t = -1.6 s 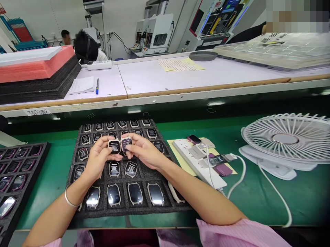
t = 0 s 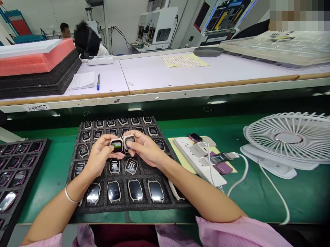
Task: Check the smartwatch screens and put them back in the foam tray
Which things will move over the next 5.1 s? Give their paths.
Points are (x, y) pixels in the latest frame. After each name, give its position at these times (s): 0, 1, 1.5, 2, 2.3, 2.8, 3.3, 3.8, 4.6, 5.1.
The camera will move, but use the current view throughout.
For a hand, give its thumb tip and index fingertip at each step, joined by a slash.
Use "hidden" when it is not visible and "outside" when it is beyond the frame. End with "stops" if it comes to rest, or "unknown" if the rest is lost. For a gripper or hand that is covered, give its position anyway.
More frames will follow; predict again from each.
silver smartwatch body: (117, 145) (115, 143) hidden (93, 232) (108, 131) (110, 134) (111, 134) stops
silver smartwatch body: (129, 142) (128, 141) (138, 167) (130, 139) (127, 131) (125, 133) (126, 134) stops
right hand: (125, 143)/(124, 136) (126, 147)/(124, 136) (145, 188)/(128, 152) unknown

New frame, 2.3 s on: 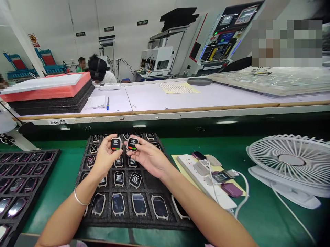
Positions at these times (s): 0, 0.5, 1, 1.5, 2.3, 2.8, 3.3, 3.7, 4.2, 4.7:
silver smartwatch body: (116, 143) (118, 147) (118, 147) (119, 148) (119, 149) (120, 148) stops
left hand: (125, 150)/(117, 136) (121, 154)/(117, 140) (123, 153)/(117, 137) (123, 153)/(119, 141) stops
right hand: (133, 144)/(131, 136) (131, 151)/(129, 140) (132, 155)/(130, 142) (132, 155)/(130, 142) (136, 155)/(131, 141) (136, 155)/(131, 141) (135, 156)/(131, 141) (131, 155)/(130, 141) stops

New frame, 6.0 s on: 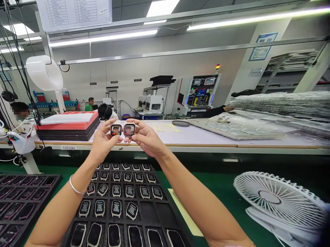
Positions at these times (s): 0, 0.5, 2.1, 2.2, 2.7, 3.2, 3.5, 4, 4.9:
silver smartwatch body: (116, 130) (116, 136) (106, 120) (96, 114) (115, 151) (132, 184) (150, 198) (149, 208) (146, 212)
silver smartwatch body: (129, 130) (128, 135) (136, 122) (143, 116) (157, 148) (177, 193) (170, 203) (166, 206) (159, 212)
left hand: (122, 136)/(116, 120) (123, 141)/(117, 127) (104, 120)/(105, 111) (92, 116)/(93, 105) unknown
right hand: (130, 138)/(127, 122) (130, 142)/(126, 128) (139, 114)/(134, 115) (148, 108)/(142, 109) unknown

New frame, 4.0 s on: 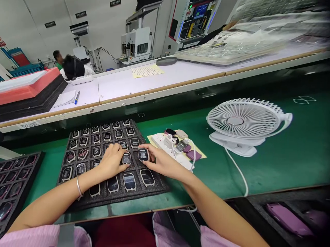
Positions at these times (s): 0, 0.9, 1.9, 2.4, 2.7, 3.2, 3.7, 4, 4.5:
silver smartwatch body: (136, 156) (131, 161) hidden hidden hidden hidden hidden hidden hidden
silver smartwatch body: hidden (64, 196) (80, 162) (88, 146) stops
silver smartwatch body: (78, 193) (78, 193) (94, 140) (94, 146) stops
left hand: (129, 166)/(128, 154) (70, 198)/(66, 195) unknown

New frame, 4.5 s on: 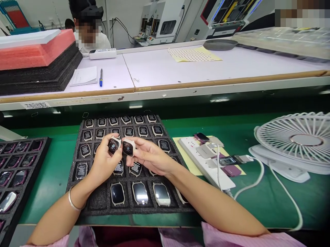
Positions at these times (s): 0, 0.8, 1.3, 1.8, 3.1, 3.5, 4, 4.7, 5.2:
silver smartwatch body: (113, 145) (114, 145) (114, 141) (119, 143) (111, 142) (109, 143) (110, 144) (113, 146) (114, 145)
silver smartwatch body: (128, 148) (129, 147) (132, 141) (134, 141) (130, 144) (129, 144) (128, 147) (130, 150) (131, 148)
left hand: (121, 147)/(118, 135) (122, 147)/(118, 135) (123, 142)/(116, 132) (117, 137)/(118, 132) (120, 145)/(114, 132) (119, 144)/(113, 133) (119, 146)/(115, 135) (123, 148)/(118, 136) (123, 149)/(118, 136)
right hand: (133, 151)/(123, 141) (134, 151)/(124, 140) (137, 139)/(128, 131) (136, 138)/(129, 131) (134, 148)/(126, 135) (133, 147)/(125, 135) (133, 149)/(124, 138) (135, 152)/(124, 140) (136, 151)/(125, 138)

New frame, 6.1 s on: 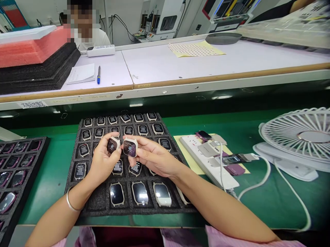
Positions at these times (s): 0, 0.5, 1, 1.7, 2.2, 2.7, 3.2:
silver smartwatch body: (112, 145) (113, 145) (112, 143) (119, 142) (120, 145) stops
silver smartwatch body: (130, 148) (130, 147) (129, 143) (133, 142) stops
left hand: (122, 149)/(118, 135) (122, 148)/(118, 134) (122, 145)/(116, 132) (118, 142)/(117, 133) (120, 146)/(118, 137) (122, 147)/(119, 138) (125, 150)/(119, 136)
right hand: (135, 150)/(125, 138) (135, 149)/(124, 137) (134, 145)/(124, 135) (134, 141)/(129, 133) (132, 146)/(129, 136) (133, 149)/(129, 136) (133, 153)/(129, 134)

